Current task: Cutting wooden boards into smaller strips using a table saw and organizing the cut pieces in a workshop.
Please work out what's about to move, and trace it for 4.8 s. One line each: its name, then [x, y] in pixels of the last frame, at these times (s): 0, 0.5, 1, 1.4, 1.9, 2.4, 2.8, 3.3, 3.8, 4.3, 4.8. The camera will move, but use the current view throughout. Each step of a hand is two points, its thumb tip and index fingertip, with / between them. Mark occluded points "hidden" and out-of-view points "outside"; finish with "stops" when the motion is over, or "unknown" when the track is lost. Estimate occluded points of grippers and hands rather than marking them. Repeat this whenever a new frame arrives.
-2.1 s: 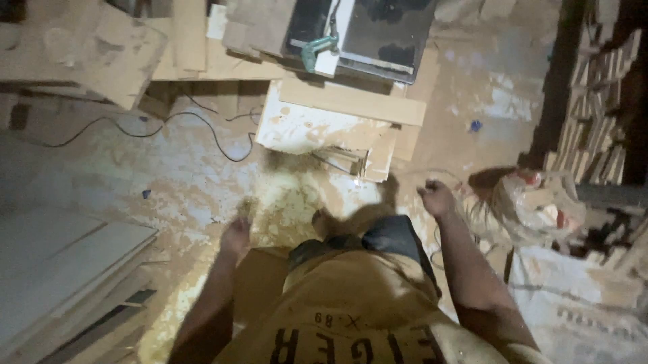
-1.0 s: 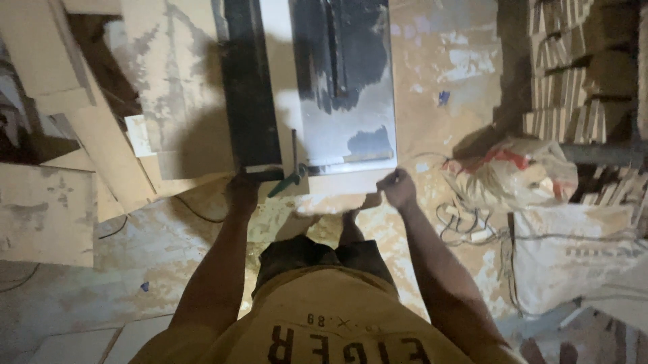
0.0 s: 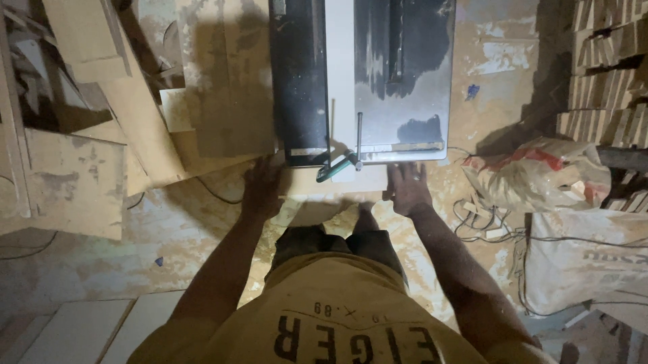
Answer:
green metal clamp: [338, 167] [338, 167] [338, 167] [330, 172] [328, 166] [325, 172] [327, 175] [331, 174] [335, 174] stops
left hand: [282, 198]/[283, 163] [280, 183]/[288, 165] [319, 197]/[303, 166] [339, 167]/[332, 153] [337, 163]/[329, 143] [340, 169]/[335, 159] [337, 167]/[331, 161] [335, 158]/[330, 166] [319, 174]/[332, 150] [342, 175]/[340, 152] [347, 187]/[336, 155]
right hand: [390, 200]/[391, 166] [391, 180]/[386, 160] [396, 181]/[389, 185] [354, 135]/[345, 129] [350, 126]/[347, 112] [337, 124]/[330, 110] [320, 156]/[309, 143] [308, 179]/[322, 169] [319, 189]/[335, 187] [365, 202]/[387, 175] [357, 183]/[366, 175]

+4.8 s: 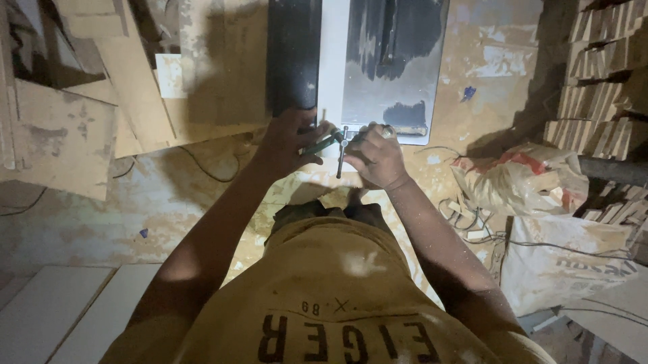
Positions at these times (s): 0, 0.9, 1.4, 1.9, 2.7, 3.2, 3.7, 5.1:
green metal clamp: [324, 144] [321, 128] [323, 128] [338, 122] [350, 113] [351, 113] [361, 99] [360, 86]
long white fence strip: [333, 61] [334, 37] [336, 47] [349, 50] [355, 44] stops
left hand: [332, 158]/[324, 126] [333, 155]/[323, 141] [332, 155]/[318, 146] [336, 149]/[328, 146] [345, 156]/[328, 146] [336, 151]/[330, 146] [346, 154]/[341, 146] [354, 146]/[335, 143]
right hand: [343, 157]/[352, 150] [322, 160]/[328, 117] [350, 167]/[357, 133] [348, 152]/[353, 143] [357, 150]/[362, 150] [361, 157]/[369, 154] [366, 144]/[369, 148] [360, 150]/[376, 152]

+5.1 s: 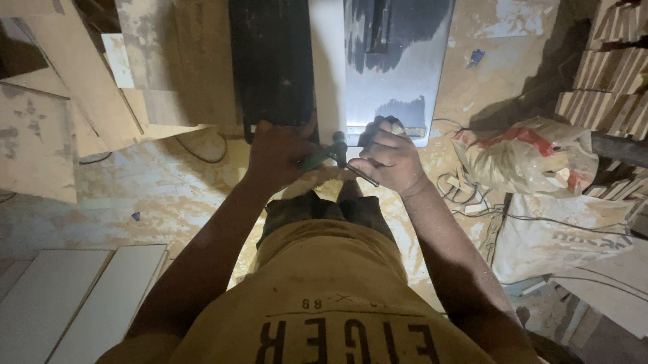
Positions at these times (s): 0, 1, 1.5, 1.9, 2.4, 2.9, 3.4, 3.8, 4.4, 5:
green metal clamp: [323, 155] [322, 153] [321, 153] [309, 167] [310, 167] [311, 164] [335, 149] [321, 154] stops
long white fence strip: [328, 67] [327, 67] [325, 67] outside stops
left hand: [337, 162]/[315, 156] [331, 169]/[321, 156] [324, 164]/[308, 155] [325, 164]/[313, 152] [329, 164]/[311, 149] [333, 159]/[317, 141] [336, 157]/[332, 140] [288, 125]/[298, 86] [302, 7]/outside [304, 21]/outside
right hand: [347, 158]/[365, 159] [337, 158]/[363, 158] [339, 160]/[359, 153] [360, 170]/[337, 165] [338, 164]/[349, 146] [330, 142]/[362, 134] outside unknown

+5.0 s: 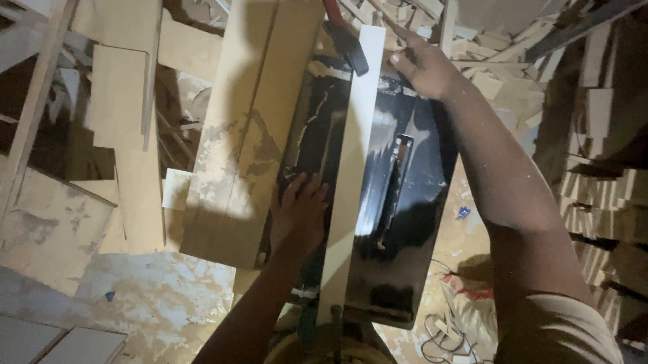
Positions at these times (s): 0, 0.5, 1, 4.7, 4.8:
right hand: [393, 57]/[396, 28] [394, 85]/[385, 28] [377, 50]/[381, 20] [463, 65]/[470, 50] [474, 121]/[485, 104]

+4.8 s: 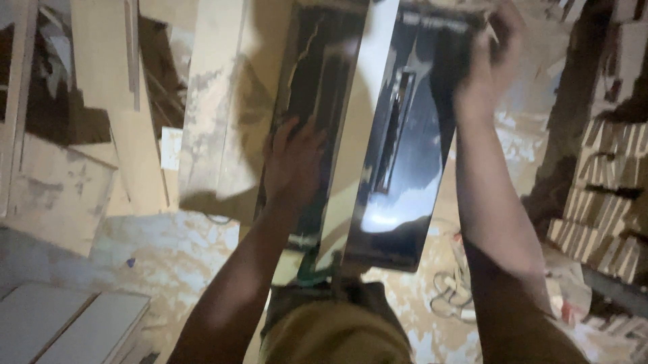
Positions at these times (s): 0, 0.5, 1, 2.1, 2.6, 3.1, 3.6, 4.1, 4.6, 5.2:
green metal clamp: [319, 275] [319, 275] hidden [320, 264] [320, 263] [312, 278] [310, 266] [309, 276] [318, 264] [318, 264]
long white fence strip: [357, 119] [357, 119] [357, 119] [338, 179] [341, 182] [341, 193] stops
left hand: [319, 154]/[323, 135] [316, 151]/[325, 144] [292, 261]/[315, 231] [321, 274]/[320, 243] [321, 266]/[323, 243] [324, 271]/[323, 247] [327, 269]/[314, 251] [323, 269]/[328, 244] [316, 276]/[321, 240] [208, 329]/[205, 308]
right hand: [483, 34]/[497, 12] [428, 296]/[441, 281] [274, 304]/[293, 263] [339, 270]/[344, 258] [333, 277]/[344, 254] [317, 294]/[336, 287] [332, 261]/[351, 252] [304, 244]/[303, 251] [356, 241]/[362, 236] [340, 230]/[333, 226]

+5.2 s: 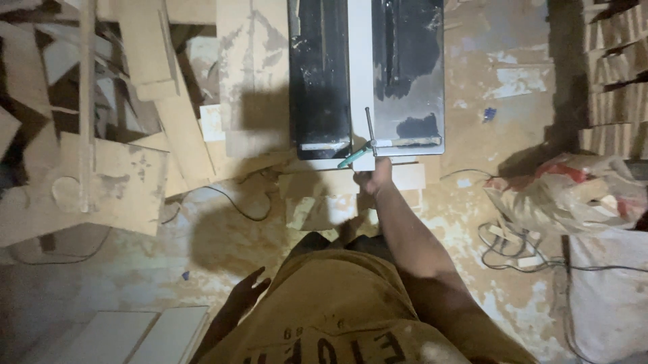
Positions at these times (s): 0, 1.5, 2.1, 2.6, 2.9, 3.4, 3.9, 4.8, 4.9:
light wooden board: [351, 180] [353, 181] [374, 196] [512, 190] [511, 160] [428, 180] [396, 189] [394, 177] [394, 178]
left hand: [271, 278]/[265, 267] [327, 206]/[333, 175] [344, 231]/[342, 208] [449, 266]/[436, 222] [464, 255]/[442, 207] [394, 277]/[382, 252] [399, 288]/[388, 277] [396, 282]/[378, 251] [394, 283]/[375, 252]
right hand: [371, 157]/[364, 154] [403, 265]/[415, 252] [452, 244]/[459, 237] [501, 229]/[507, 184] [496, 195]/[500, 177] [449, 176]/[453, 152] [410, 177]/[414, 153] [406, 179]/[414, 142] [406, 179]/[414, 141]

